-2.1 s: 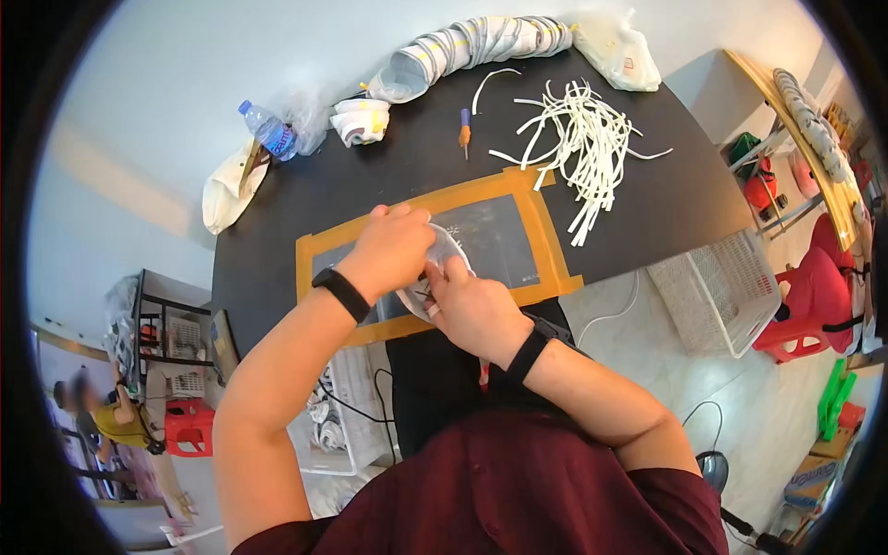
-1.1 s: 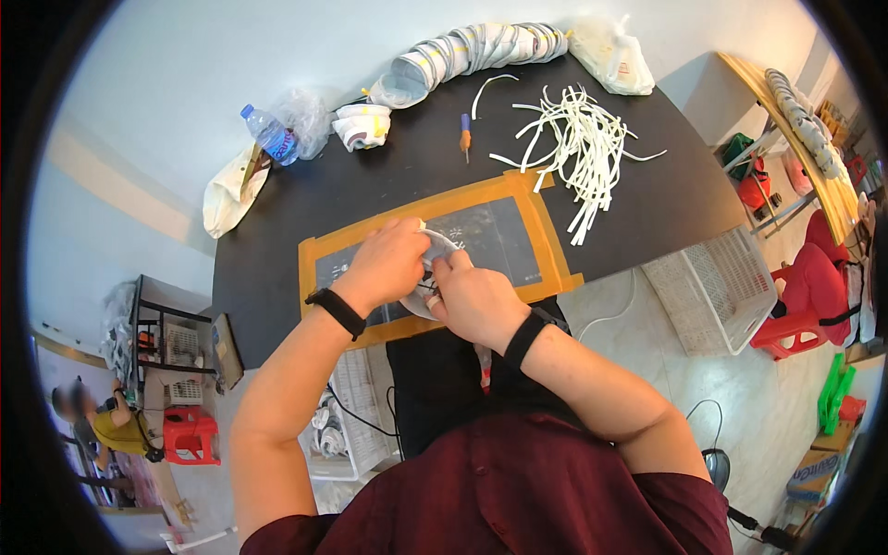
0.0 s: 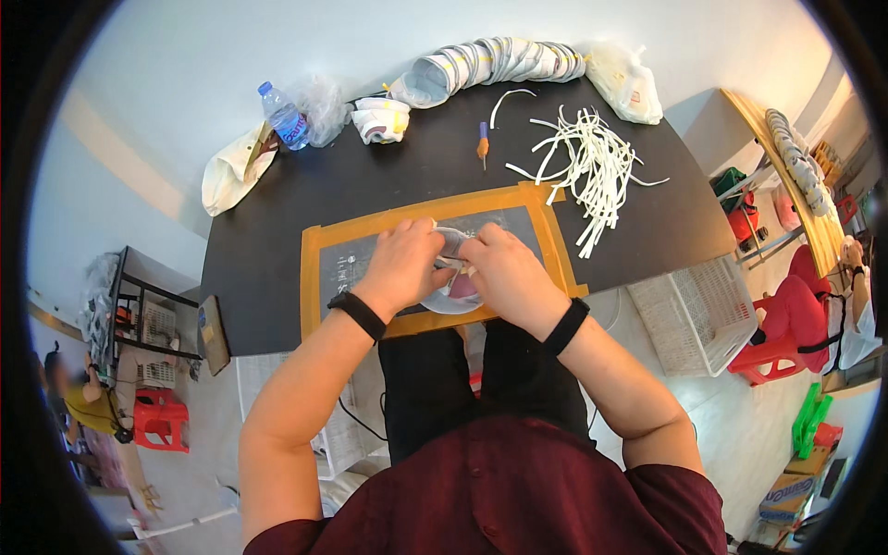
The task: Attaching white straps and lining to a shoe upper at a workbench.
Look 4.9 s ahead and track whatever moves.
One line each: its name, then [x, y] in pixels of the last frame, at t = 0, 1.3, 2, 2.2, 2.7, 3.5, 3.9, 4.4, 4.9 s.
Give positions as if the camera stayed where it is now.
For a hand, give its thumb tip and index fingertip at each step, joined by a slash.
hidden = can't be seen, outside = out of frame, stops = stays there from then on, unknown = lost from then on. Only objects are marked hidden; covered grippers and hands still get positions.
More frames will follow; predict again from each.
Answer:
left hand: [445, 275]/[436, 252] [442, 259]/[432, 252] [434, 256]/[429, 253] stops
right hand: [473, 267]/[468, 259] [462, 286]/[457, 270] [464, 280]/[465, 263] [475, 274]/[476, 259] [468, 303]/[458, 279] [450, 313]/[451, 270] [447, 311]/[452, 266] [446, 314]/[452, 265] [440, 315]/[449, 264]

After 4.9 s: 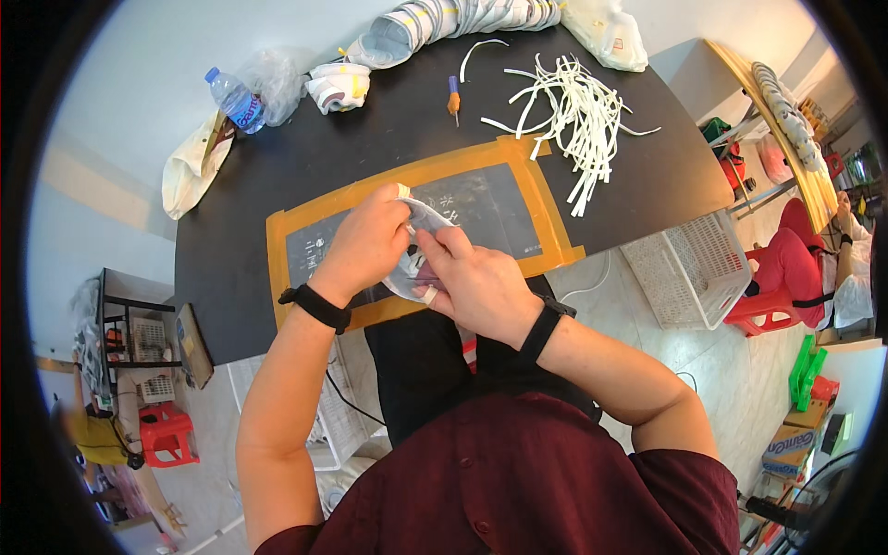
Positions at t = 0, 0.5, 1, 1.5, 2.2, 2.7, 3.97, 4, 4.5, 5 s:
white and mauve shoe upper: [415, 250] [418, 248] [412, 248] [408, 249] [408, 252] [405, 249] [392, 258] [391, 258] [397, 258] [404, 253]
left hand: [402, 228]/[399, 226] [405, 226]/[399, 226] [397, 226]/[391, 228] [397, 228]/[389, 231] [396, 230]/[393, 232] [405, 218]/[387, 221] [383, 228]/[377, 230] [383, 228]/[377, 230] [388, 231]/[382, 234] [378, 267]/[372, 260]
right hand: [423, 293]/[427, 236] [412, 294]/[421, 243] [416, 290]/[422, 237] [412, 285]/[429, 251] [416, 280]/[411, 238] [413, 284]/[416, 249] [414, 277]/[400, 240] [414, 278]/[400, 241] [420, 276]/[408, 241] [441, 282]/[419, 256]

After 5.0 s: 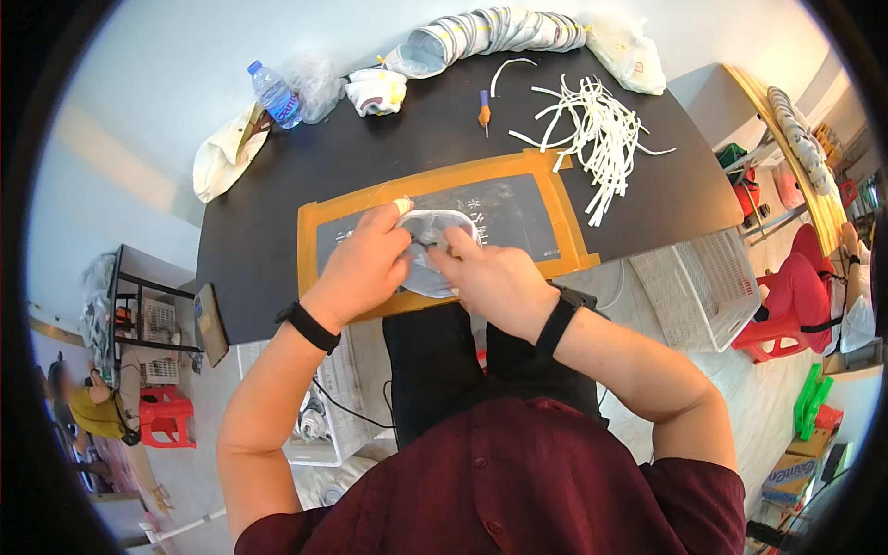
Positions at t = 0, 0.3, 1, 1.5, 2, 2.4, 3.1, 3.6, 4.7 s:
left hand: [405, 261]/[400, 254] [418, 263]/[408, 256] [426, 257]/[412, 257] [414, 260]/[407, 260] [416, 255]/[412, 256] [415, 251]/[412, 248] [404, 261]/[404, 248] [412, 259]/[412, 249] [435, 313]/[434, 280]
right hand: [464, 279]/[445, 254] [471, 293]/[446, 269] [468, 292]/[447, 264] [467, 297]/[438, 266] [466, 294]/[434, 258] [459, 292]/[427, 256] [456, 290]/[428, 256] [456, 291]/[430, 255] [464, 307]/[453, 268]

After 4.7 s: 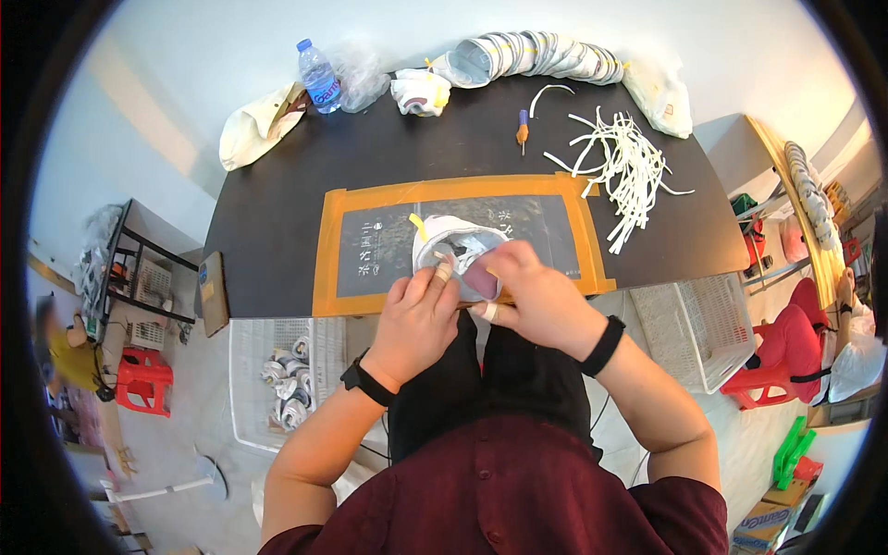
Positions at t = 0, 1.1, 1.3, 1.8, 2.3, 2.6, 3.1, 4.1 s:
right hand: [484, 312]/[478, 272] [480, 268]/[482, 258] [481, 271]/[481, 261] [475, 257]/[474, 251] [466, 266]/[467, 253] [471, 269]/[470, 256] [467, 251]/[462, 255] [459, 251]/[460, 246]

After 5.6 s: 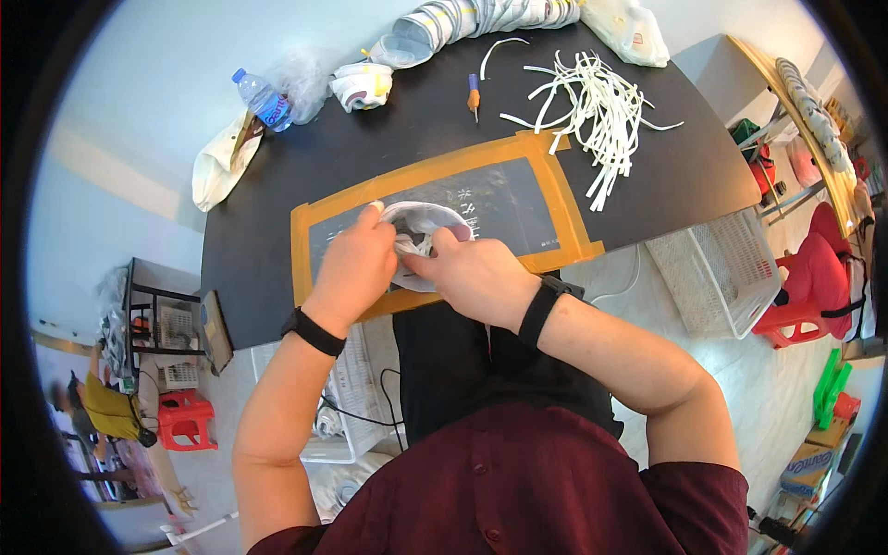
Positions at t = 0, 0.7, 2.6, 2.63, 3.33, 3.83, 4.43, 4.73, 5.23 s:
white and mauve shoe upper: [420, 240] [417, 239] [417, 334] [417, 331] [421, 357] [429, 366] [390, 382] [290, 407] hidden
green-handled lacing needle: hidden hidden [492, 325] [495, 310] [470, 341] [481, 366] [429, 348] [446, 341] [462, 310]
left hand: [388, 251]/[384, 246] [388, 240]/[383, 240] [386, 314]/[412, 314] [386, 312]/[415, 317] [379, 315]/[403, 314] [404, 317]/[431, 318] [400, 408]/[368, 374] [301, 421]/[274, 407] [323, 365]/[307, 337]
right hand: [444, 276]/[410, 260] [434, 275]/[402, 241] [448, 353]/[442, 312] [447, 349]/[450, 308] [460, 346]/[445, 350] [470, 353]/[452, 366] [427, 367]/[417, 367] [448, 359]/[435, 360] [462, 311]/[454, 299]

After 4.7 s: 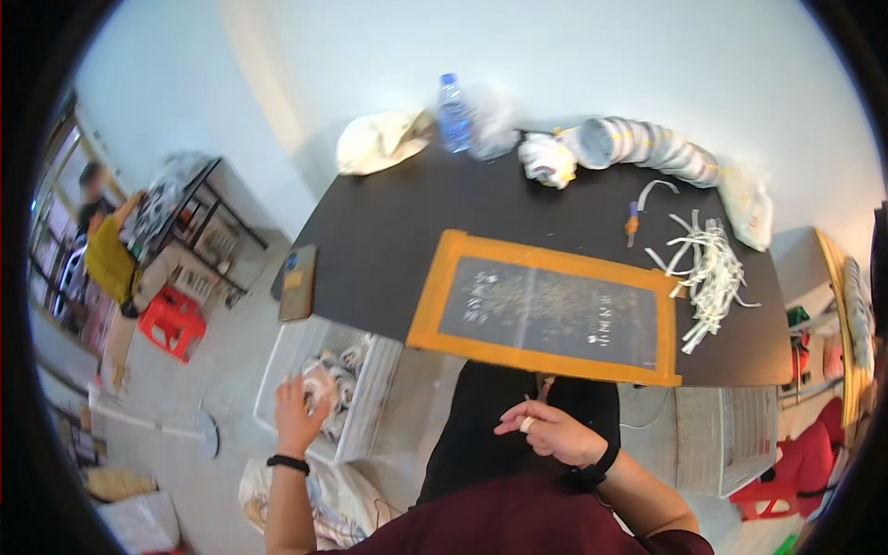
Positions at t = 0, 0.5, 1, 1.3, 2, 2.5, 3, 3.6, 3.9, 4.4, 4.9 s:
white and mauve shoe upper: [547, 160] [547, 160] [547, 160] [546, 161] [512, 156] [551, 337] [560, 405] [540, 347] [551, 349] [545, 336] [553, 335]
white and mauve shoe upper: hidden hidden hidden hidden [532, 182] [513, 216] stops
green-handled lacing needle: [529, 405] [565, 386] [573, 397] [592, 403] [571, 418] hidden hidden hidden hidden hidden [564, 341]
white strap: hidden hidden hidden hidden hidden hidden hidden hidden hidden [667, 288] [649, 340]
left hand: [323, 407]/[301, 379] [405, 376]/[406, 344] [521, 213]/[535, 172] [531, 194]/[549, 161] [484, 157]/[488, 152] [512, 363]/[505, 310] [518, 441]/[527, 400] [514, 363]/[528, 337] [527, 356]/[541, 330] [516, 345]/[527, 325] [534, 338]/[541, 326]
right hand: [525, 420]/[509, 417] [567, 387]/[562, 375] [579, 396]/[571, 390] [596, 398]/[587, 395] [577, 417]/[569, 413] [593, 378]/[627, 333] [577, 383]/[600, 336] [655, 332]/[652, 323] [673, 270]/[668, 264] [663, 261]/[663, 259] [579, 335]/[568, 320]

